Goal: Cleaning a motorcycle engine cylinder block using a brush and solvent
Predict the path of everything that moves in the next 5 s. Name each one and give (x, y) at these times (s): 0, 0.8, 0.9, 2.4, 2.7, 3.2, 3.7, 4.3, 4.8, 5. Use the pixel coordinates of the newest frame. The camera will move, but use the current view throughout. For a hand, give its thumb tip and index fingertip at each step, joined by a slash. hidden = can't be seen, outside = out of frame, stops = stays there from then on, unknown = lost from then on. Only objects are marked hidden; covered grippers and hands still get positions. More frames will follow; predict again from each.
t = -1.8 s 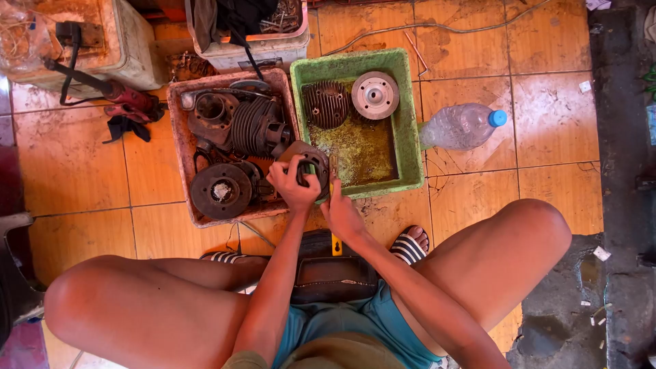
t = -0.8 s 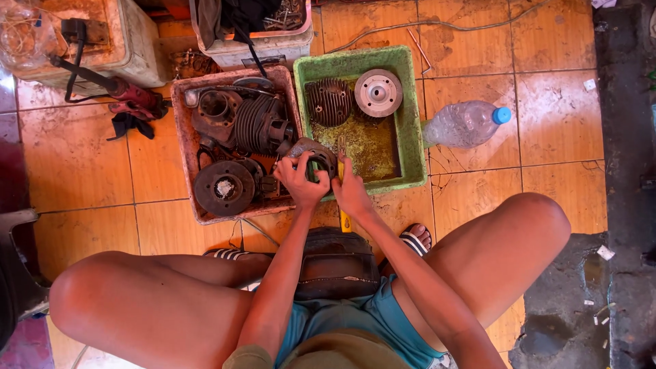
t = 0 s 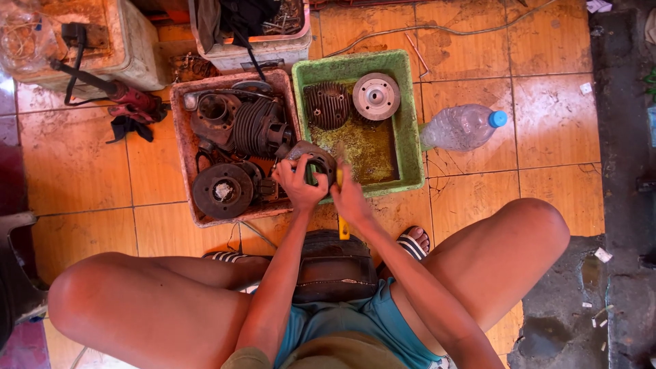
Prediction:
yellow-handled wire brush: (341, 193) (337, 201) (336, 207) (340, 205) (341, 198) (340, 210) (342, 200) (340, 205) (340, 208) (339, 198)
right hand: (333, 189)/(336, 171) (326, 203)/(329, 178) (326, 207)/(327, 184) (328, 201)/(327, 180) (330, 196)/(331, 173) (328, 205)/(327, 184) (330, 194)/(329, 174) (329, 201)/(329, 176) (329, 207)/(328, 179) (328, 196)/(329, 168)

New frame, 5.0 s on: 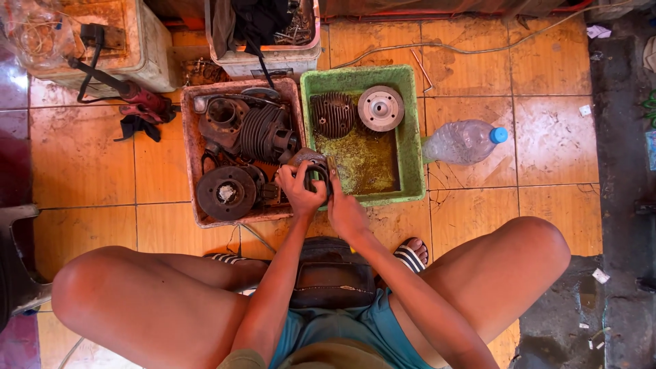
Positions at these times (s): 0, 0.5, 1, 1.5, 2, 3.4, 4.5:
right hand: (330, 203)/(332, 175) (331, 212)/(330, 184) (330, 202)/(330, 175) (328, 196)/(329, 173) (331, 203)/(333, 181) (332, 217)/(330, 195) (330, 202)/(328, 180)

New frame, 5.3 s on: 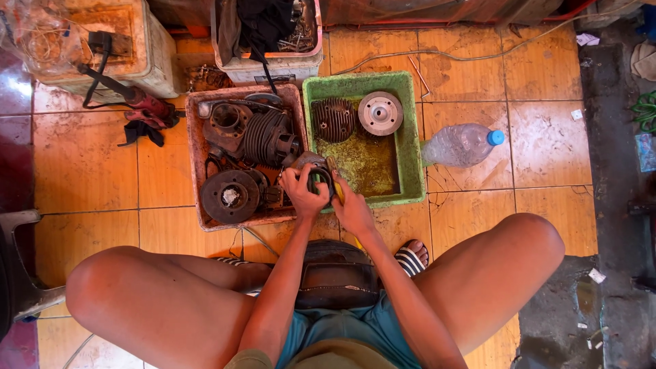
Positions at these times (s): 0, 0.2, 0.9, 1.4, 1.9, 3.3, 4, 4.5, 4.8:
yellow-handled wire brush: (345, 204) (344, 212) (344, 210) (342, 211) (348, 210) (345, 201) (345, 215) (346, 219) (343, 204)
right hand: (334, 200)/(332, 182) (336, 210)/(335, 191) (336, 206)/(335, 186) (335, 209)/(334, 189) (337, 206)/(335, 182) (334, 195)/(334, 177) (336, 213)/(333, 190) (339, 214)/(335, 192) (336, 204)/(334, 181)

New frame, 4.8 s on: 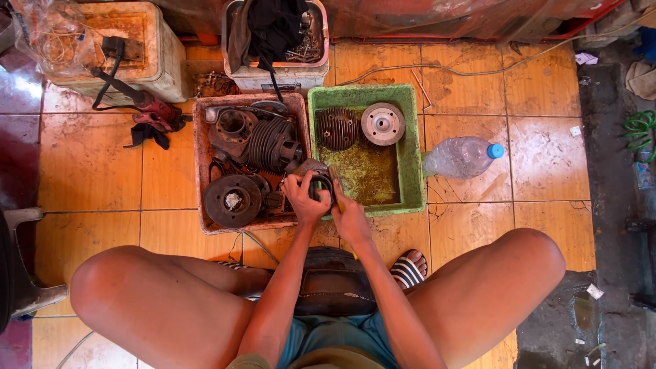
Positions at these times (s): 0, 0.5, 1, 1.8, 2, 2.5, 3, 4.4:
yellow-handled wire brush: (343, 212) (344, 216) (348, 212) (354, 173) (359, 169) (341, 168) (346, 174) (360, 202)
right hand: (337, 211)/(335, 189) (336, 215)/(334, 191) (338, 208)/(335, 184) (340, 175)/(333, 171) (344, 173)/(338, 170) (333, 175)/(322, 173) (332, 175)/(328, 172) (352, 196)/(344, 185)

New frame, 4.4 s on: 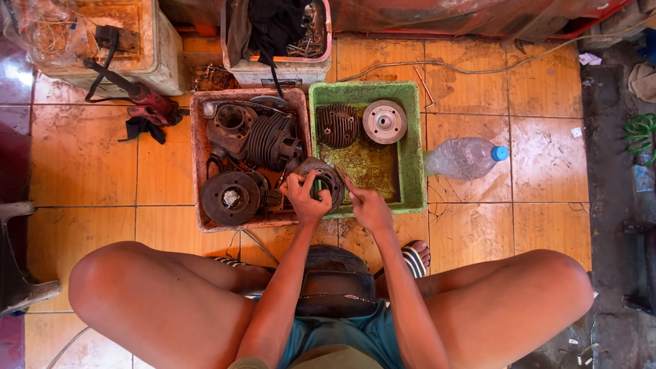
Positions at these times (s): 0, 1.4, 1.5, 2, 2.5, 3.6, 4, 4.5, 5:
yellow-handled wire brush: (361, 202) (354, 217) (350, 204) (353, 221) (350, 216) (350, 220) (351, 229) (352, 222) (354, 216)
right hand: (352, 196)/(344, 184) (346, 211)/(342, 196) (343, 195)/(338, 181) (345, 216)/(343, 205) (340, 210)/(337, 196) (340, 211)/(336, 192) (342, 217)/(336, 198) (344, 206)/(340, 192) (345, 204)/(342, 190)

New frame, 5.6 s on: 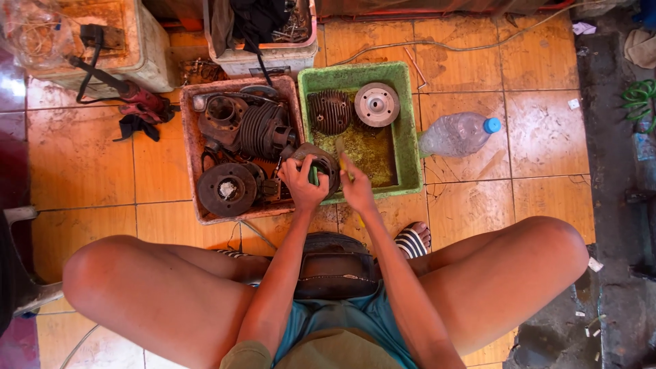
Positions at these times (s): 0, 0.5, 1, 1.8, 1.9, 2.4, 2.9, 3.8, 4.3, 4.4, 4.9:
yellow-handled wire brush: (352, 181) (350, 192) (350, 192) (352, 162) (351, 158) (341, 150) (342, 150) (344, 178) (343, 178) (343, 173) (340, 171)
left hand: (318, 174)/(316, 160) (305, 168)/(314, 158) (289, 148)/(289, 139) (290, 172)/(282, 172) (289, 175)/(282, 179) (286, 170)/(280, 177) (328, 166)/(319, 152) stops
right hand: (340, 168)/(342, 152) (333, 177)/(346, 182) (335, 176)/(346, 180) (333, 150)/(343, 153) (334, 147)/(343, 149) (318, 143)/(332, 142) (320, 141)/(335, 139) (336, 174)/(336, 157) (338, 177)/(334, 156) (335, 170)/(331, 150) (331, 170)/(327, 148)

